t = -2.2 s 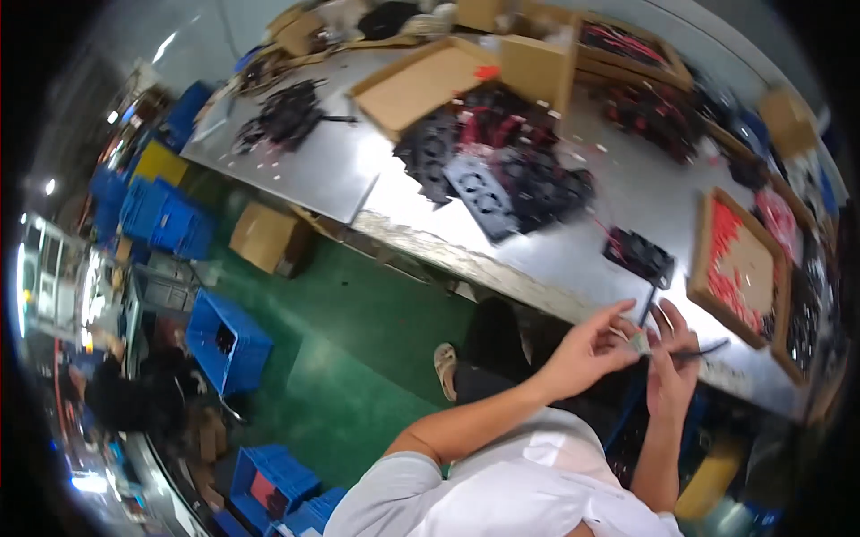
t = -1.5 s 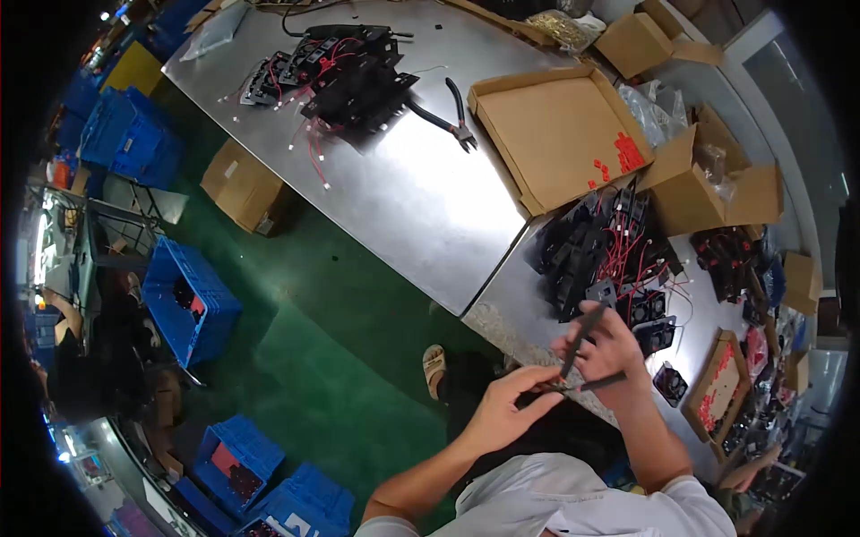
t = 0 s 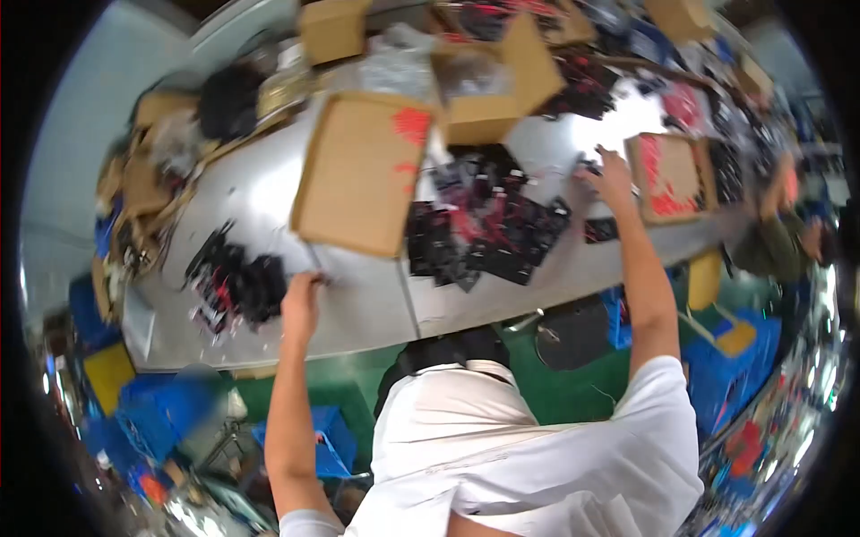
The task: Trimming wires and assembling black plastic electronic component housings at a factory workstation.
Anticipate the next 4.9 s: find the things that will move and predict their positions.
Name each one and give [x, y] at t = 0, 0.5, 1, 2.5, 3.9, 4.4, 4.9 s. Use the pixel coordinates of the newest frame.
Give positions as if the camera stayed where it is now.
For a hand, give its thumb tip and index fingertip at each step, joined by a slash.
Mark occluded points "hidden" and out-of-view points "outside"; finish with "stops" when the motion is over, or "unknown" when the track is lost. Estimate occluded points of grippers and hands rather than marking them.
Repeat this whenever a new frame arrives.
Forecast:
black-handled cutting pliers: [591, 166] [604, 180] stops
black-handled cutting pliers: [317, 279] [337, 299] [344, 292] [374, 276] [445, 268] [439, 289] [433, 328]
left hand: [314, 287]/[317, 279] [357, 321]/[363, 310] [348, 327]/[316, 306] [374, 337]/[383, 316] [438, 329]/[440, 307] [422, 348]/[427, 322] [421, 375]/[433, 363]
right hand: [580, 173]/[600, 149] [474, 177]/[451, 163] [328, 216]/[315, 223] [377, 164]/[349, 213] [466, 162]/[416, 204] [471, 185]/[426, 226] [475, 234]/[431, 267]

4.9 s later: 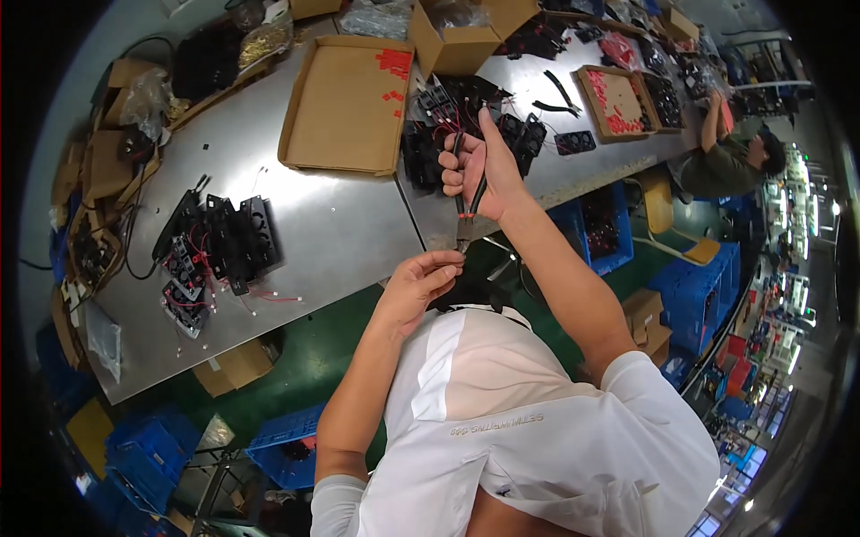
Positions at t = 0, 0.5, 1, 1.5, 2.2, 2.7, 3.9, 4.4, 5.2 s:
black-handled cutting pliers: [468, 196] [549, 185] [608, 134] [604, 131] [616, 152] [664, 184] [326, 218] [288, 182] [331, 165]
left hand: [454, 270]/[460, 259] [486, 237]/[496, 234] [576, 166]/[571, 173] [558, 163]/[558, 162] [568, 152]/[564, 139] [545, 108]/[544, 106] [324, 220]/[320, 220] [275, 184]/[269, 187] [493, 261]/[487, 266]
right hand: [487, 109]/[452, 144] [576, 116]/[548, 141] [627, 108]/[570, 93] [589, 88]/[574, 101] [616, 126]/[600, 129] [655, 172]/[648, 170] [557, 159]/[566, 145] [539, 231]/[550, 216] [572, 159]/[564, 135]

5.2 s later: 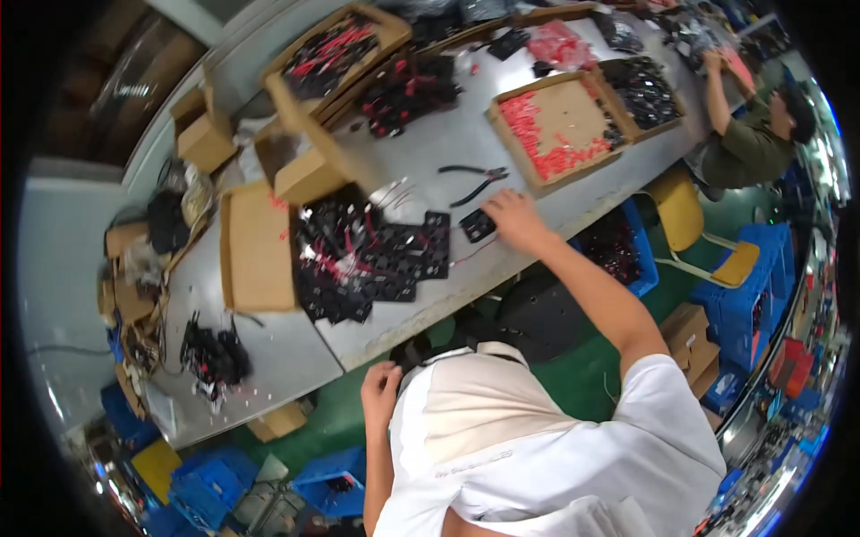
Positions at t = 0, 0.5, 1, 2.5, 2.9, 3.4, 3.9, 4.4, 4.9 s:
black dual-fan housing with red wire: [485, 220] [487, 234] [454, 294] [419, 259] [407, 270] [412, 260] [408, 259] [408, 256] [415, 258]
left hand: [396, 372]/[394, 375] [448, 308]/[435, 279] [445, 309]/[439, 275] [422, 280]/[405, 249] [409, 287]/[399, 265] [414, 271]/[405, 248] [368, 259]/[399, 247] [364, 258]/[400, 244] [420, 263]/[412, 238]
right hand: [503, 227]/[485, 203] [487, 249]/[492, 228] [455, 302]/[452, 285] [496, 217]/[502, 195] [495, 224]/[502, 202] [500, 219]/[506, 198] stops

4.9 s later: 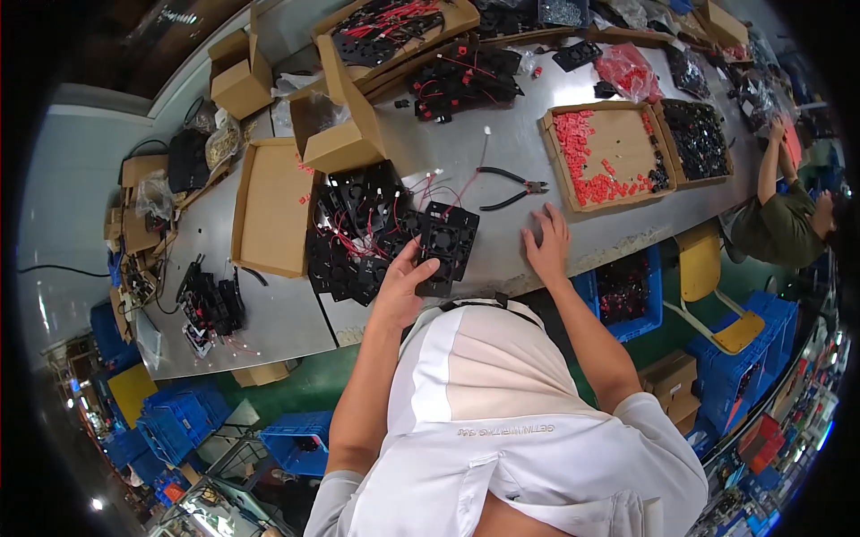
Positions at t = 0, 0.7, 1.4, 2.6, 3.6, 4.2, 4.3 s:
black dual-fan housing with red wire: [434, 256] [411, 277] [368, 321] [454, 267] [422, 270] [415, 261] [412, 260]
left hand: [438, 263]/[436, 234] [413, 292]/[395, 250] [372, 337]/[360, 308] [451, 277]/[446, 240] [394, 247]/[396, 236] [408, 248]/[403, 237] [408, 248]/[402, 237]
right hand: [530, 230]/[540, 211] [485, 135]/[485, 106] [540, 51]/[536, 35] [551, 235]/[566, 220] [434, 297]/[423, 284] [434, 304]/[426, 290] [433, 306]/[426, 290]

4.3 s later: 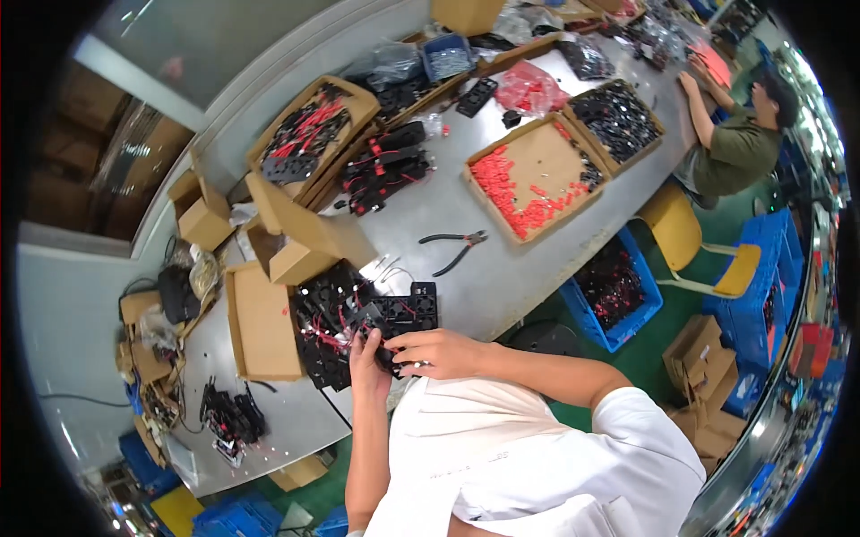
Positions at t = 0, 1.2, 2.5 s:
left hand: [375, 333]/[369, 325] [375, 350]/[352, 336] [393, 346]/[381, 331]
right hand: [409, 375]/[400, 364] [383, 317]/[381, 313] [410, 355]/[409, 341]

